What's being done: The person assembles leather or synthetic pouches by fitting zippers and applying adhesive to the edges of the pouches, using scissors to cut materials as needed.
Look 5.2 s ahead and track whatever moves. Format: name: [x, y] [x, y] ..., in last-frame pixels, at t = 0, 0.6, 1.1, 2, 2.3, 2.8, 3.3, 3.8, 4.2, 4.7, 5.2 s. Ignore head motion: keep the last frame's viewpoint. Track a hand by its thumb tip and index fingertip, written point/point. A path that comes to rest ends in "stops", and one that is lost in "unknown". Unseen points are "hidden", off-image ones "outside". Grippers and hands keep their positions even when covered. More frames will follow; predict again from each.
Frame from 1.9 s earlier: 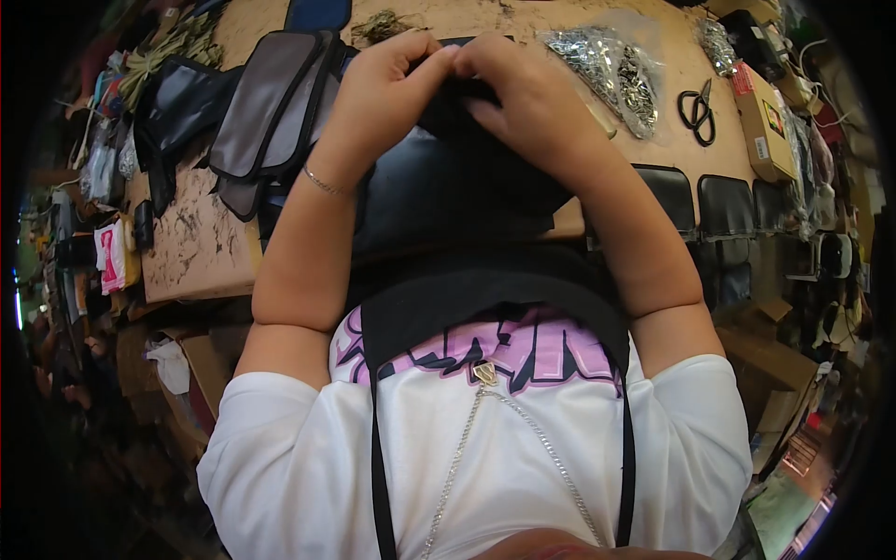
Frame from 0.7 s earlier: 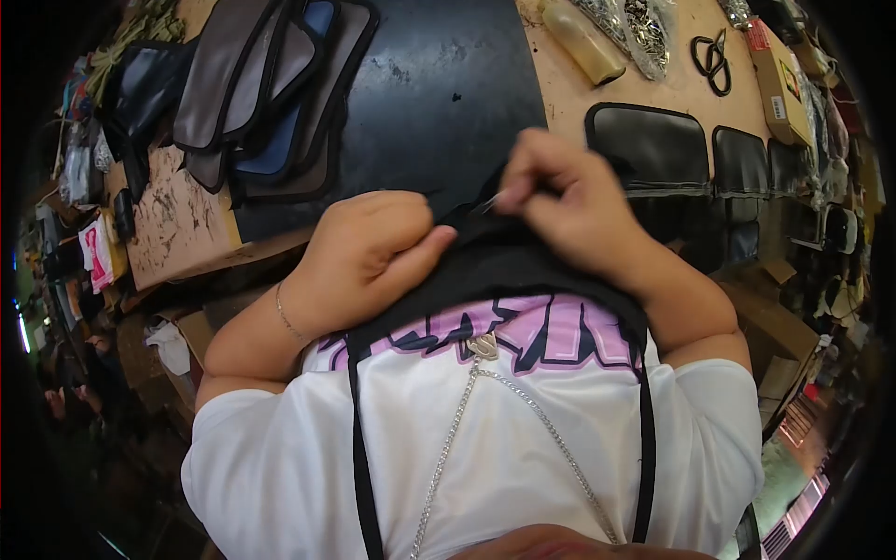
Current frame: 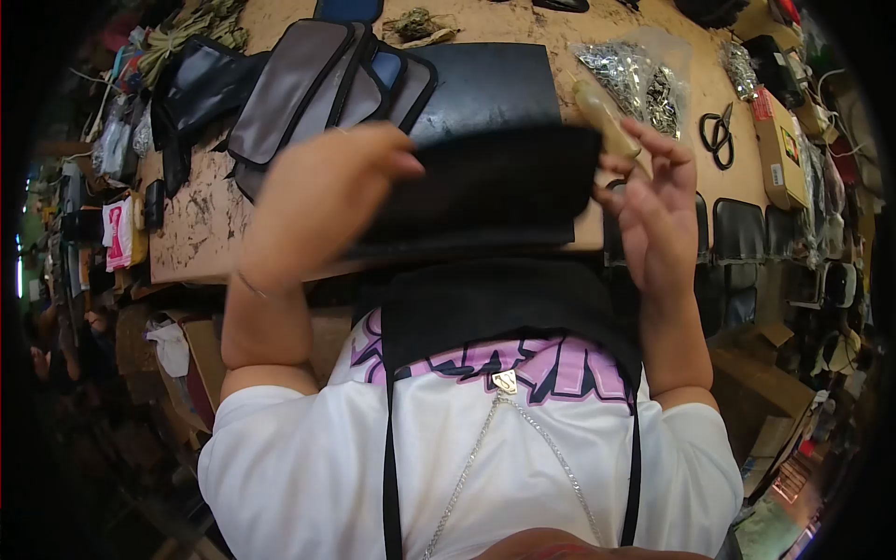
brown pouch with black trim: [483, 182] [392, 134] [363, 139] [396, 130] [362, 155] [222, 204] [269, 179] stops
stack of gray and blue pouches: [322, 91] [307, 127] [286, 131] [313, 129] [276, 156] [191, 220] [238, 175] stops
stack of black pouches: [616, 231] [616, 231] [616, 231] [616, 231] [616, 231] [616, 231] [616, 231] [616, 231] [616, 231] [693, 253] [685, 237]
left hand: [373, 169]/[397, 145] [285, 105]/[256, 100] [269, 96]/[261, 111] [343, 154]/[287, 126] [288, 194]/[293, 159] [174, 212]/[156, 199] [385, 188]/[384, 138] [625, 253]/[665, 235] [652, 270]/[672, 262] [662, 231]/[680, 186] [661, 204]/[655, 183]
right hand: [628, 181]/[642, 138] [451, 146]/[460, 116] [400, 144]/[412, 105] [423, 128]/[441, 88] [360, 161]/[383, 100] [251, 229]/[248, 183] [689, 185]/[678, 165] [669, 346]/[679, 367] [651, 350]/[653, 351] [662, 343]/[671, 359] [748, 249]/[746, 246]

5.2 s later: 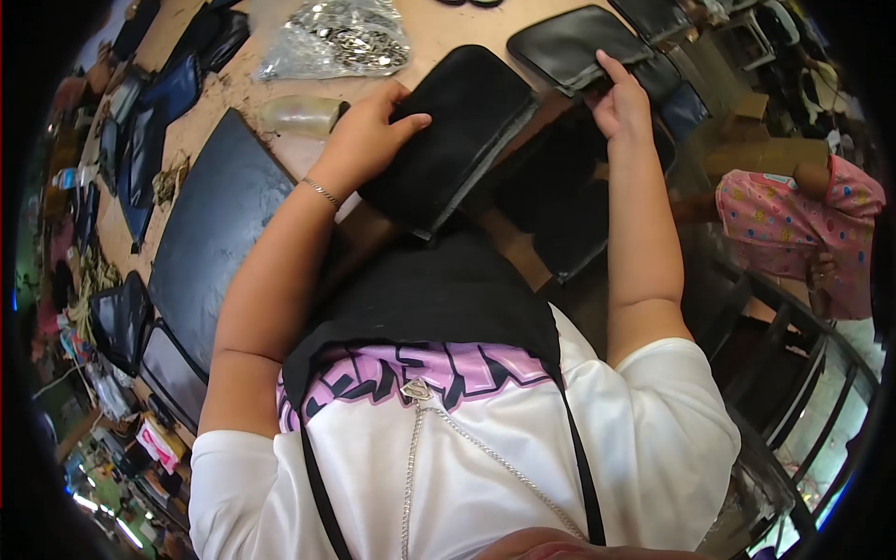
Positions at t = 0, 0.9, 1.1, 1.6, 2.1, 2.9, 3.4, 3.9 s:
stack of black pouches: [451, 137] [489, 119] [487, 114] [495, 113] [482, 129] [490, 141] [492, 139] [469, 153]
black and navy zipper pouch: [577, 49] [419, 111] [414, 115] [407, 124] [404, 110] [425, 118] [422, 118] [418, 121]
black zipper pouch: [647, 17] [647, 17] [647, 17] [647, 17] [651, 12] [660, 32] [653, 34] [647, 14]
left hand: [422, 120]/[403, 104] [381, 131]/[381, 66] [375, 136]/[376, 70] [367, 154]/[369, 85] [359, 137]/[343, 80] [334, 108]/[358, 87] [332, 113]/[337, 88] [345, 117]/[335, 86]
right hand: [603, 56]/[602, 54] [583, 31]/outside [557, 37]/[565, 8] outside [668, 20]/[662, 26] [678, 53]/[686, 36] [679, 47]/[681, 28] [647, 29]/[656, 38]

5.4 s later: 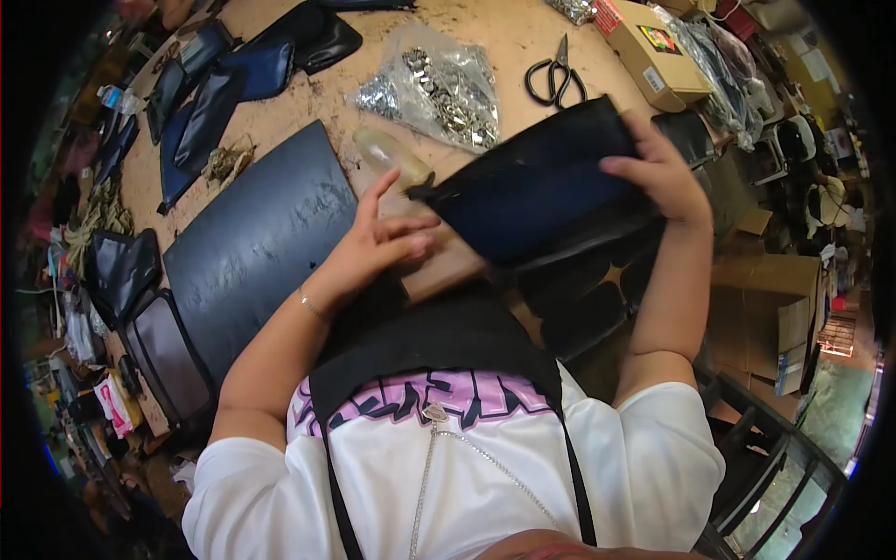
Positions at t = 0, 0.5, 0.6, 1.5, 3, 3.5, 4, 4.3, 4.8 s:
stack of black pouches: [581, 238] outside [465, 38] stops
black and navy zipper pouch: [539, 182] outside [513, 8] stops
black zipper pouch: [686, 137] [686, 137] [686, 137] [715, 48] hidden hidden hidden outside outside
clear bag of metal zipper sliders: [434, 91] [434, 91] [434, 91] [434, 91] [434, 91] [434, 91] [434, 91] [428, 87] [409, 49]
left hand: [419, 240]/[401, 182] [336, 200]/[378, 181] [338, 203]/[378, 184] [338, 198]/[380, 184] [349, 204]/[388, 190] [348, 205]/[387, 192] [347, 206]/[385, 191] [347, 206]/[384, 194] [218, 123]/[217, 115]
right hand: [608, 163]/[598, 118] outside/[585, 3] [579, 12]/[604, 21] [720, 58]/[744, 54] [603, 324]/[610, 330] [602, 321]/[608, 318] [621, 244]/[652, 234] [473, 142]/[466, 124] [428, 43]/[441, 17]

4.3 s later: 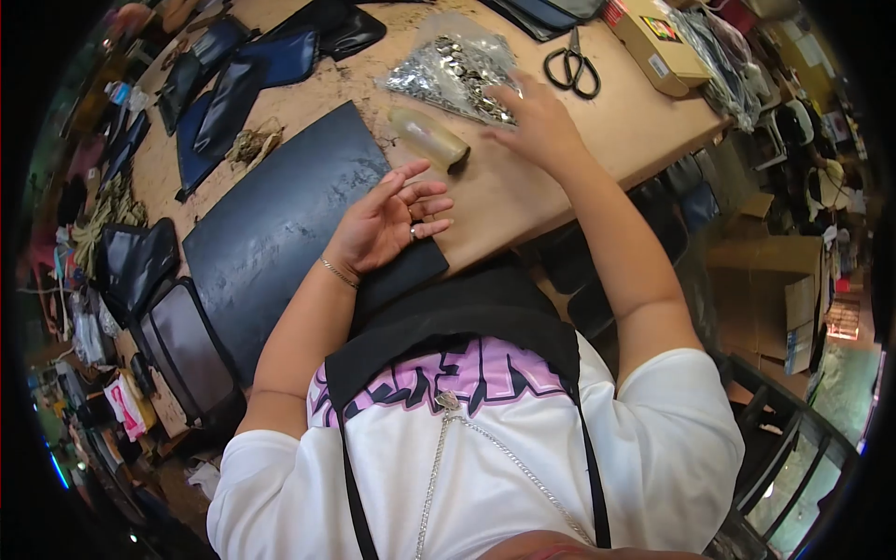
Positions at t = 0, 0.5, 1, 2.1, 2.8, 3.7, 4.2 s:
clear bag of metal zipper sliders: [455, 73] [436, 37] stops
glue squeeze bottle: [428, 139] [428, 139] [428, 139] [463, 179] [361, 249] [413, 273] [385, 329]
glossy black and navy zipper pouch: [230, 106] [224, 91] [193, 98] [320, 243] stops
lump of dried glue on cardboard: [256, 144] [256, 144] [256, 144] [219, 108] [300, 257] [130, 338] [200, 235]
left hand: [395, 174]/[428, 164] [247, 103]/[245, 96] [171, 89]/[165, 99] [243, 116]/[212, 117] [267, 229]/[287, 215] [84, 350]/[81, 320] [173, 222]/[175, 219]
right hand: [506, 120]/[498, 103] [465, 29]/[475, 6] [446, 139]/[446, 101] [481, 241]/[429, 164] [352, 285]/[328, 231] [374, 275]/[385, 279] [355, 344]/[363, 344]

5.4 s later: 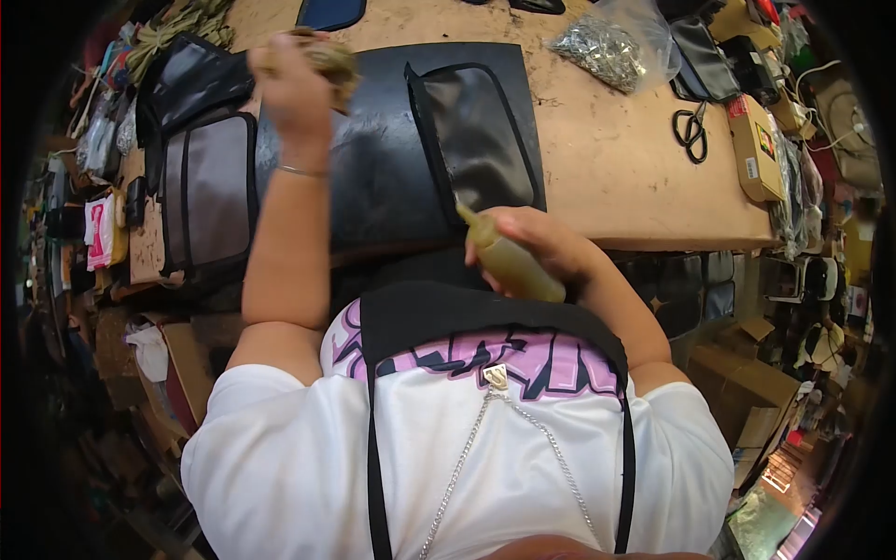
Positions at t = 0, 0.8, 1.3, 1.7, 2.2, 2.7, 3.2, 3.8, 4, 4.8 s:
glue squeeze bottle: [512, 262] [555, 184] [698, 127] [689, 131] [674, 133] [731, 109] [720, 94] [686, 98] [685, 96] [672, 80]
glossy black and navy zipper pouch: [476, 143] [480, 134] [479, 110] [495, 130] [486, 141] [528, 84] [547, 119] [539, 133] [539, 134] [533, 146]
lump of dried glue on cardboard: [319, 66] [265, 68] stops
left hand: [290, 37]/[296, 34] [477, 222]/[477, 184] [454, 47]/[467, 28] [439, 50]/[487, 66] [430, 42]/[482, 79] [382, 23]/[511, 45] [478, 154]/[545, 118] [478, 160]/[525, 125] [481, 160]/[525, 126] [383, 48]/[546, 80]
right hand: [498, 217]/[470, 253] [543, 190]/[550, 156] [700, 164]/[707, 104] [676, 157]/[710, 115] [679, 129]/[697, 110] [749, 137]/[786, 107] [776, 148]/[783, 70] [747, 100]/[726, 43] [742, 94]/[724, 40] [720, 90]/[728, 37]

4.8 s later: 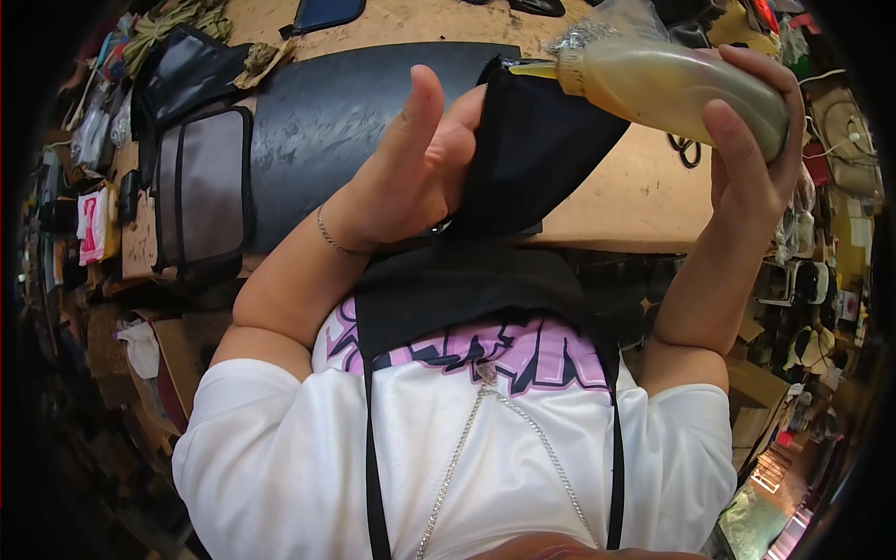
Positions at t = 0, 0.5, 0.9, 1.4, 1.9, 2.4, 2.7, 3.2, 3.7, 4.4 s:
glue squeeze bottle: [672, 91] [656, 99] [633, 126] [606, 161] [594, 180] [581, 198] [571, 213] [606, 126] [677, 108] [622, 162]
glossy black and navy zipper pouch: [535, 151] [530, 163] [524, 174] [525, 137] [511, 131] [503, 129] [500, 132] [514, 115] [529, 121] [536, 154]
left hand: [394, 49]/[548, 86] [392, 54]/[551, 90] [376, 51]/[545, 86] [372, 31]/[537, 66] [353, 7]/[526, 50] [341, 0]/[507, 30] outside/[505, 23] [381, 26]/[483, 51] [427, 69]/[499, 110] [553, 188]/[538, 176]
right hand: [719, 103]/[729, 51] [696, 105]/[712, 59] [663, 130]/[679, 75] [623, 165]/[641, 106] [609, 184]/[628, 131] [590, 206]/[609, 151] [575, 222]/[591, 171] [664, 128]/[622, 92] [714, 134]/[688, 106] [631, 177]/[645, 171]

